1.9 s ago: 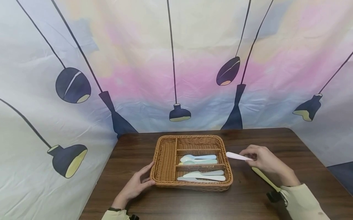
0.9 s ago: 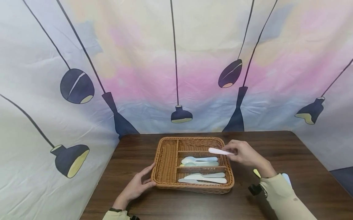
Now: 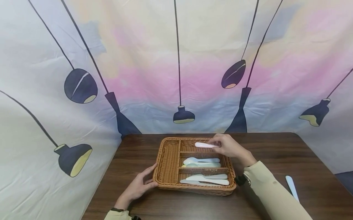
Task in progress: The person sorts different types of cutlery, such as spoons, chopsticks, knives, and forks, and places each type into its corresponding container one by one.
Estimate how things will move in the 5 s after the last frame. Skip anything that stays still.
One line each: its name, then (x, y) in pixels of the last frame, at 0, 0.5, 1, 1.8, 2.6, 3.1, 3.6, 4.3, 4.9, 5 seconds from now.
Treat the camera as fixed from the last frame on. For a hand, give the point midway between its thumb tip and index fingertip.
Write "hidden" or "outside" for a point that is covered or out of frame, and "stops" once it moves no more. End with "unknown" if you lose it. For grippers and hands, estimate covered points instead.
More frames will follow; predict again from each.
pink plastic fork: (211, 146) (208, 144) (206, 143) (204, 150) stops
right hand: (206, 146) (202, 144) (200, 143) (201, 138) (212, 143) (221, 145) (231, 150) (244, 156) (252, 165) (252, 166)

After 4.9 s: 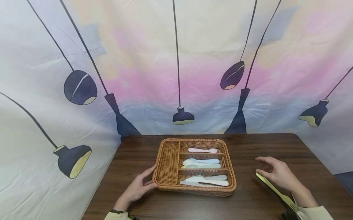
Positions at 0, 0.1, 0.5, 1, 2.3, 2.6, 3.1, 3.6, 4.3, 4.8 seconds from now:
yellow plastic fork: (275, 189) (275, 189) (275, 189) (275, 189) (271, 187) (272, 188) (267, 182) (262, 174) (256, 169) (250, 164)
right hand: (251, 166) (252, 167) (255, 172) (258, 178) (263, 185) (263, 185) (261, 182) (255, 174) (249, 167) (244, 164)

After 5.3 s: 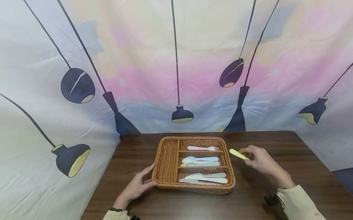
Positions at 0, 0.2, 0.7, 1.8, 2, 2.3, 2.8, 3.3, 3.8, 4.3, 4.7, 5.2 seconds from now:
yellow plastic fork: (245, 158) (243, 156) (234, 152) (221, 147) (220, 147) (218, 147) (215, 146) (212, 146) (210, 145) (208, 144) (208, 142) (206, 141)
right hand: (238, 157) (235, 155) (227, 151) (213, 146) (212, 146) (211, 146) (207, 145) (204, 145) (201, 146) (200, 144) (201, 142) (199, 141)

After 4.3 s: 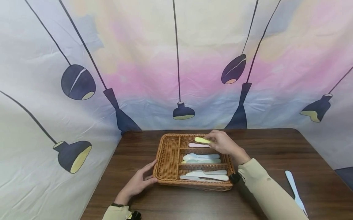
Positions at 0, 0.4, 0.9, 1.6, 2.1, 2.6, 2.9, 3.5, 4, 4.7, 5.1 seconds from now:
right hand: (202, 142) (202, 139) (200, 138) (198, 138) (199, 137) (202, 137) (206, 137) (216, 140) (221, 141) (230, 143) (233, 144)

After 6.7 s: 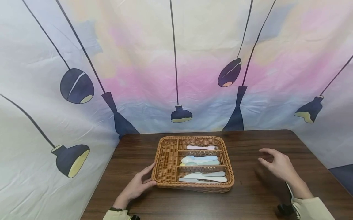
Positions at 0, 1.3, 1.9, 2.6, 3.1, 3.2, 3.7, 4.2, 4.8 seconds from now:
light blue plastic fork: (292, 194) (292, 194) (292, 194) (292, 194) (294, 194) (293, 194) (294, 194) (294, 193) (284, 181)
right hand: (255, 156) (274, 163) (278, 168) (279, 173) (281, 178) (282, 178) (283, 180) (282, 181) (269, 169)

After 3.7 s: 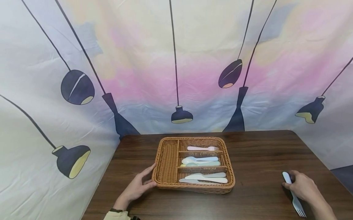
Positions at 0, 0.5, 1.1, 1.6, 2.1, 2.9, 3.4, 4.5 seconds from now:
light blue plastic fork: (294, 195) (294, 194) (283, 182) (268, 171) (258, 163) (243, 155) (237, 151) (226, 147)
right hand: (284, 181) (284, 182) (271, 170) (256, 161) (244, 154) (229, 146) (224, 144) (214, 141)

